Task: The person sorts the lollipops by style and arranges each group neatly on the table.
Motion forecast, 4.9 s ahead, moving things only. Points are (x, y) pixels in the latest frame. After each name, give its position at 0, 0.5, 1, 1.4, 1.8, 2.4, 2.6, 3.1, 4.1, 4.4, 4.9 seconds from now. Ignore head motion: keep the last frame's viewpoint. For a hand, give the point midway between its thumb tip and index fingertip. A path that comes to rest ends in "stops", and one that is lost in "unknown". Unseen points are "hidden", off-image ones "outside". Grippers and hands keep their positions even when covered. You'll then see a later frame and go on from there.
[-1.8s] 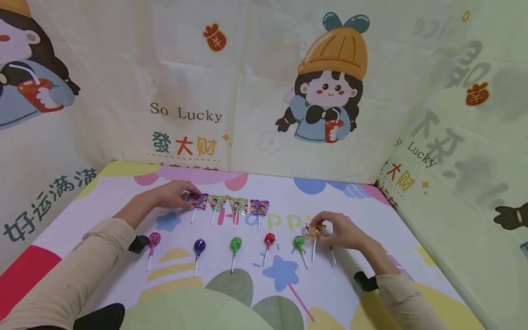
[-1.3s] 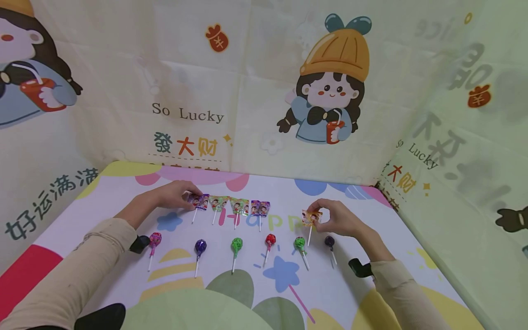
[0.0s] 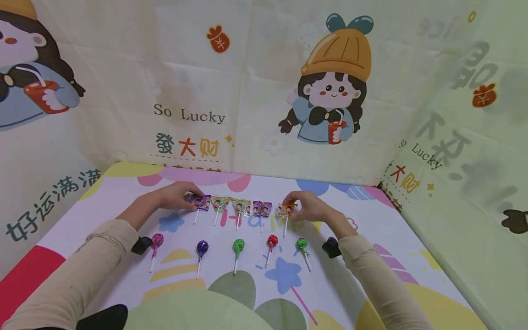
left hand: (198, 205) (198, 205) (198, 205) (198, 205) (199, 206) (197, 205) (194, 207) (182, 219) (160, 242) stops
right hand: (286, 214) (283, 213) (282, 213) (283, 214) (283, 212) (275, 215) (271, 218) (250, 230) (204, 241) (197, 246) (197, 249)

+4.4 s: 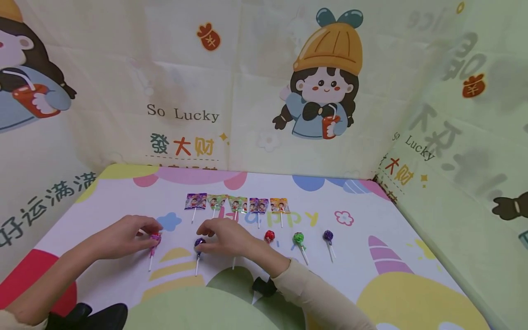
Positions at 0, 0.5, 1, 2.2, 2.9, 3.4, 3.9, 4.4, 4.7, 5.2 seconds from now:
pink round lollipop: (155, 240) (156, 240) (162, 238) (189, 232) stops
dark purple round lollipop: (200, 246) (200, 244) (201, 244) (201, 247) (205, 241) (204, 232) stops
left hand: (156, 243) (157, 245) (163, 243) (191, 236) stops
right hand: (194, 245) (195, 247) (196, 247) (198, 249) (201, 243) (200, 233) (198, 232) (199, 231) (199, 230) (209, 232)

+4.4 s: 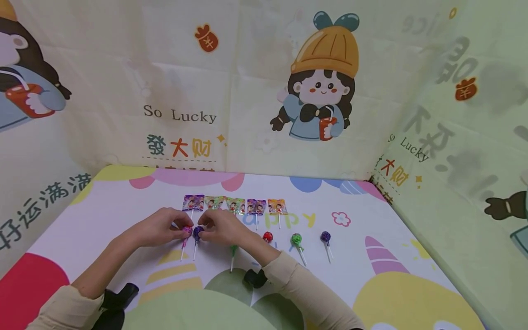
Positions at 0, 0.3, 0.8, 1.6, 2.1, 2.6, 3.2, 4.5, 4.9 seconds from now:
green round lollipop: hidden hidden hidden (233, 242) (233, 243) (233, 244) (234, 243) (216, 230) (214, 232)
right hand: (196, 232) (197, 232) (207, 234) (221, 240) (226, 245) (228, 246) (230, 248) (212, 234) (209, 235)

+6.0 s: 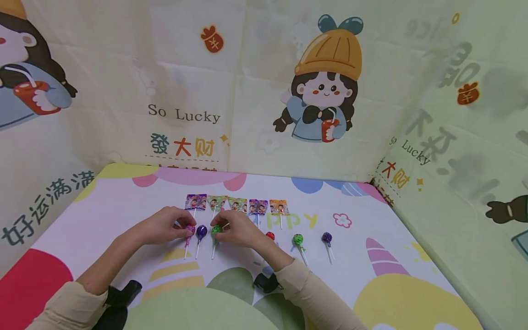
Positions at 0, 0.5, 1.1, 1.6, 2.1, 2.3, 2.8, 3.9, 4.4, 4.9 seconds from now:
right hand: (211, 234) (218, 235) (228, 236) (240, 234) (251, 235) (256, 235) (265, 234) (265, 241) stops

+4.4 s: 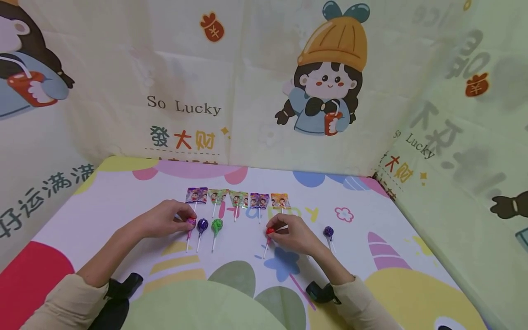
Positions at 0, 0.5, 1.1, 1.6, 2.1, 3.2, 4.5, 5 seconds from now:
red round lollipop: (271, 232) (270, 232) (268, 226) (259, 222) (249, 221) (232, 225) stops
right hand: (268, 235) (267, 236) (264, 229) (255, 225) (246, 224) (229, 228) (234, 228) (246, 229)

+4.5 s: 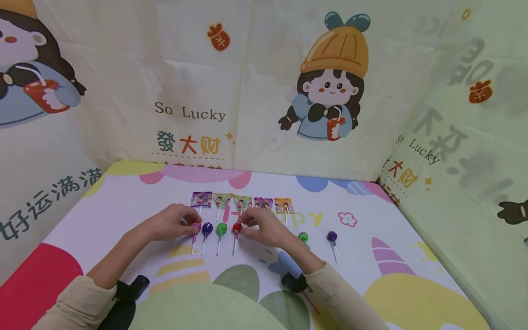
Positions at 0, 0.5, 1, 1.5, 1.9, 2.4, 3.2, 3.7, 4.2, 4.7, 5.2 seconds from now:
green round lollipop: (303, 237) (303, 237) (303, 237) (303, 237) (303, 237) (303, 237) (303, 238) (303, 237) (302, 236) (300, 235) (293, 232)
right hand: (239, 230) (251, 231) (262, 231) (274, 231) (285, 231) (294, 233) (302, 241) (301, 241) (300, 241) (297, 239) (292, 236)

